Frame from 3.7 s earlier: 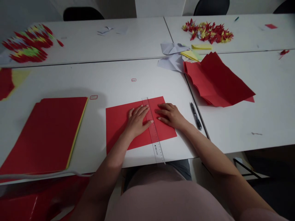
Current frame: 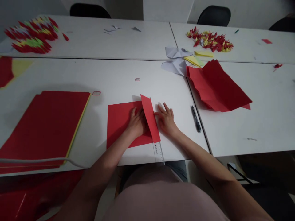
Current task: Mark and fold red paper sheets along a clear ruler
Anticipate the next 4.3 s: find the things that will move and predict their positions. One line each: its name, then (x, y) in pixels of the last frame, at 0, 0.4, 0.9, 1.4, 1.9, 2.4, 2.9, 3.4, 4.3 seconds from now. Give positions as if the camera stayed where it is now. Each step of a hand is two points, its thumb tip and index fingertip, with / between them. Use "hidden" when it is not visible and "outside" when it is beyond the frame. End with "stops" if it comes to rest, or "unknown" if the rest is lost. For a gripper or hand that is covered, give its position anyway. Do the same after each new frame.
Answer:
right hand: (162, 120)/(153, 115) (167, 134)/(157, 130) (172, 148)/(163, 148) (164, 130)/(156, 125) (162, 117)/(153, 112) (159, 107)/(151, 102) (156, 104)/(152, 94) (168, 113)/(165, 115) (169, 113)/(166, 108)

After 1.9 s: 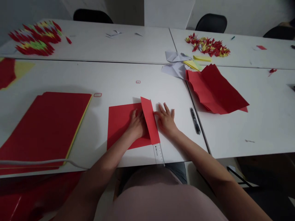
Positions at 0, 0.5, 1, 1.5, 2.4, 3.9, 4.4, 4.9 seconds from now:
right hand: (162, 119)/(153, 114) (159, 109)/(151, 104) (156, 106)/(153, 96) (168, 115)/(165, 117) (169, 115)/(166, 110) stops

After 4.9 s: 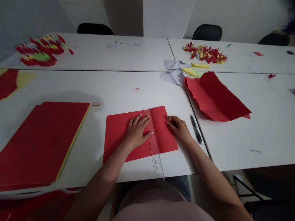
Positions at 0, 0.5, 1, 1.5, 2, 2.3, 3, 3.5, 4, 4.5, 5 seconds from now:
right hand: (168, 122)/(166, 118) (168, 122)/(165, 118) (168, 122)/(165, 118) (168, 122)/(166, 118) (168, 122)/(166, 118) (168, 122)/(166, 118) (169, 122)/(166, 118) (168, 122)/(166, 118) (171, 120)/(169, 111) (159, 114)/(153, 108) (155, 115)/(150, 110)

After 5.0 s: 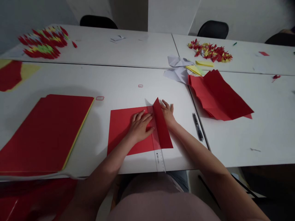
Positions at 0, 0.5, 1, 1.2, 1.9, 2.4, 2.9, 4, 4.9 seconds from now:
red paper sheet: (141, 129) (138, 129) (138, 129) (137, 130) (137, 129) (136, 129) (145, 127) (158, 126) (158, 125)
clear plastic ruler: (155, 136) (155, 136) (156, 137) (155, 136) (155, 136) (155, 136) (151, 134) (142, 134) (152, 131)
left hand: (154, 127)/(154, 116) (151, 128)/(153, 116) (151, 128)/(154, 117) (150, 127)/(155, 117) (148, 125)/(155, 115) (151, 127)/(154, 116) (148, 122)/(148, 113) (143, 125)/(141, 114) (150, 123)/(151, 112)
right hand: (157, 112)/(152, 106) (158, 113)/(151, 106) (159, 114)/(152, 109) (162, 119)/(154, 115) (175, 160)/(164, 157) (161, 145)/(159, 133) (173, 133)/(175, 140) (181, 130)/(184, 139) (182, 129)/(183, 136)

